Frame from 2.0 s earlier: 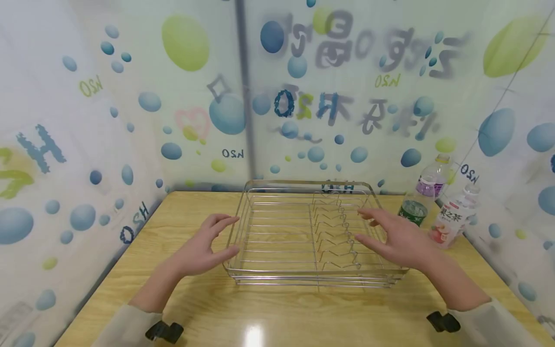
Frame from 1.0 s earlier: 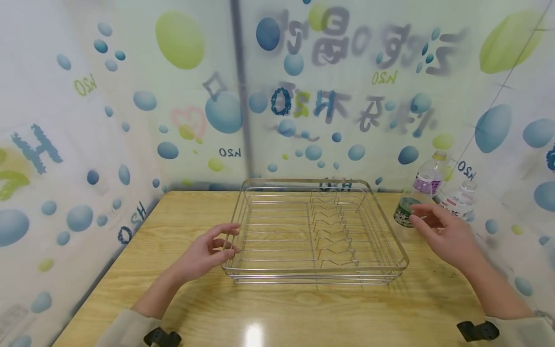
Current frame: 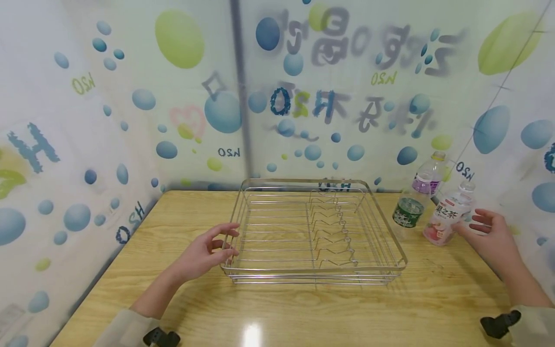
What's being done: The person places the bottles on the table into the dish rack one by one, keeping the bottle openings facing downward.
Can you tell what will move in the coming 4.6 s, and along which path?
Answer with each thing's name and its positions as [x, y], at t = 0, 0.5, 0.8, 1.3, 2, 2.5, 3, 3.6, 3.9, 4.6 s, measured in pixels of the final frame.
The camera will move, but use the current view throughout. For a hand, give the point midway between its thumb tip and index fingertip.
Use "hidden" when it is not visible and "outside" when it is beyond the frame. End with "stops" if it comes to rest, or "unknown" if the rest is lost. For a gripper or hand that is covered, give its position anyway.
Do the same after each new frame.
pink and white peach tea bottle: [448, 214] [448, 212] [448, 211] [456, 202] [425, 194] [368, 185] [328, 188] [309, 196] [300, 202] [298, 212]
left hand: [232, 239] [232, 239] [232, 238] [232, 239] [232, 239] [233, 238] [232, 237] [234, 216] [258, 202] [284, 213]
right hand: [466, 216] [451, 216] [450, 216] [453, 209] [424, 198] [369, 192] [331, 193] [313, 201] [308, 206] [303, 214]

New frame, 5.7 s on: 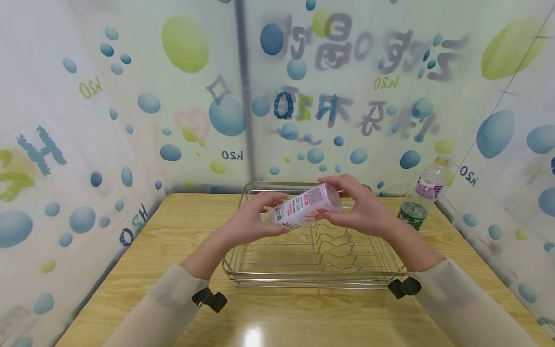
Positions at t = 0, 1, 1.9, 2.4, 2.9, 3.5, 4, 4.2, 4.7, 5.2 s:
pink and white peach tea bottle: [302, 206] [297, 196] [298, 197] [301, 195] [298, 188] [282, 169] [268, 175] [265, 177] [259, 190] [256, 197]
left hand: [284, 215] [285, 206] [285, 208] [242, 218] [233, 238] stops
right hand: [316, 199] [306, 188] [297, 194] [300, 191] [296, 182] [280, 163] [268, 168] [265, 169] [260, 184] [255, 191]

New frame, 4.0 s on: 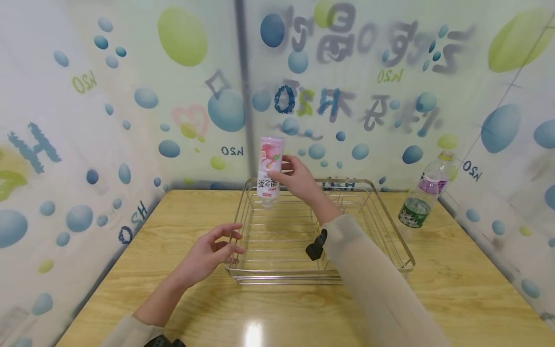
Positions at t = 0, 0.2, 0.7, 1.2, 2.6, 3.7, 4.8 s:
pink and white peach tea bottle: [270, 172] [266, 174] [261, 188] [257, 194] stops
right hand: [269, 164] [266, 166] [261, 181] [256, 188] [257, 191] [259, 195] [276, 166]

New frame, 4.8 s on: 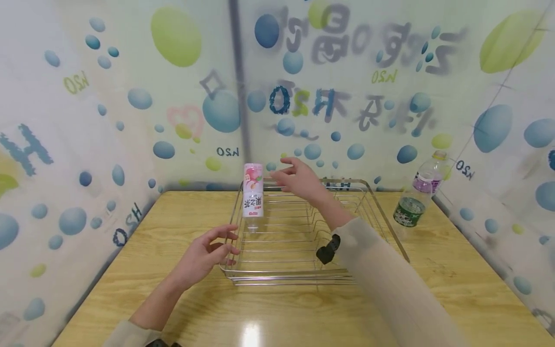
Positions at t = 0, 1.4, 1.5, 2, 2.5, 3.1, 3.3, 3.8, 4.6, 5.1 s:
clear bottle with green label: [412, 204] [412, 204] [412, 204] [412, 204] [412, 203] [419, 192] [414, 184] [382, 178] [336, 200] [320, 216]
left hand: [230, 236] [229, 235] [229, 235] [230, 235] [229, 236] [229, 235] [229, 235] [229, 235] [228, 216] [278, 213]
right hand: [271, 166] [448, 186] [446, 188] [422, 199] [409, 201] [413, 188] [409, 180] [376, 177] [331, 203] [315, 218]

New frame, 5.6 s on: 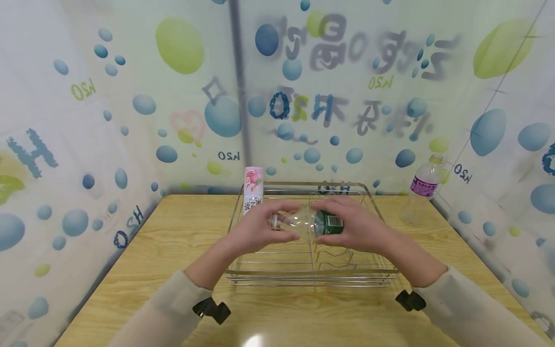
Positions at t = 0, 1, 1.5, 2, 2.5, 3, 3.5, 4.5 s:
clear bottle with green label: [317, 222] [307, 214] [307, 211] [304, 205] [302, 198] [301, 199] [304, 196] [305, 177]
left hand: [295, 223] [273, 219] [287, 219] [290, 217] [290, 210] [291, 211] [271, 217] [231, 234]
right hand: [310, 224] [333, 206] [328, 189] [322, 174] [305, 189] [300, 192] [304, 189] [305, 169]

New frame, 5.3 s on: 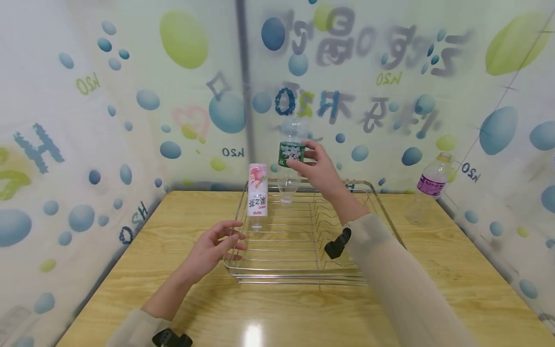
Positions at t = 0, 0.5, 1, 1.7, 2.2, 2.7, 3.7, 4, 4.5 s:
clear bottle with green label: [291, 159] [287, 162] [283, 172] [278, 187] stops
right hand: [292, 151] [288, 155] [284, 165] [279, 180] [279, 181] [278, 185] [277, 189] [281, 185] [303, 156]

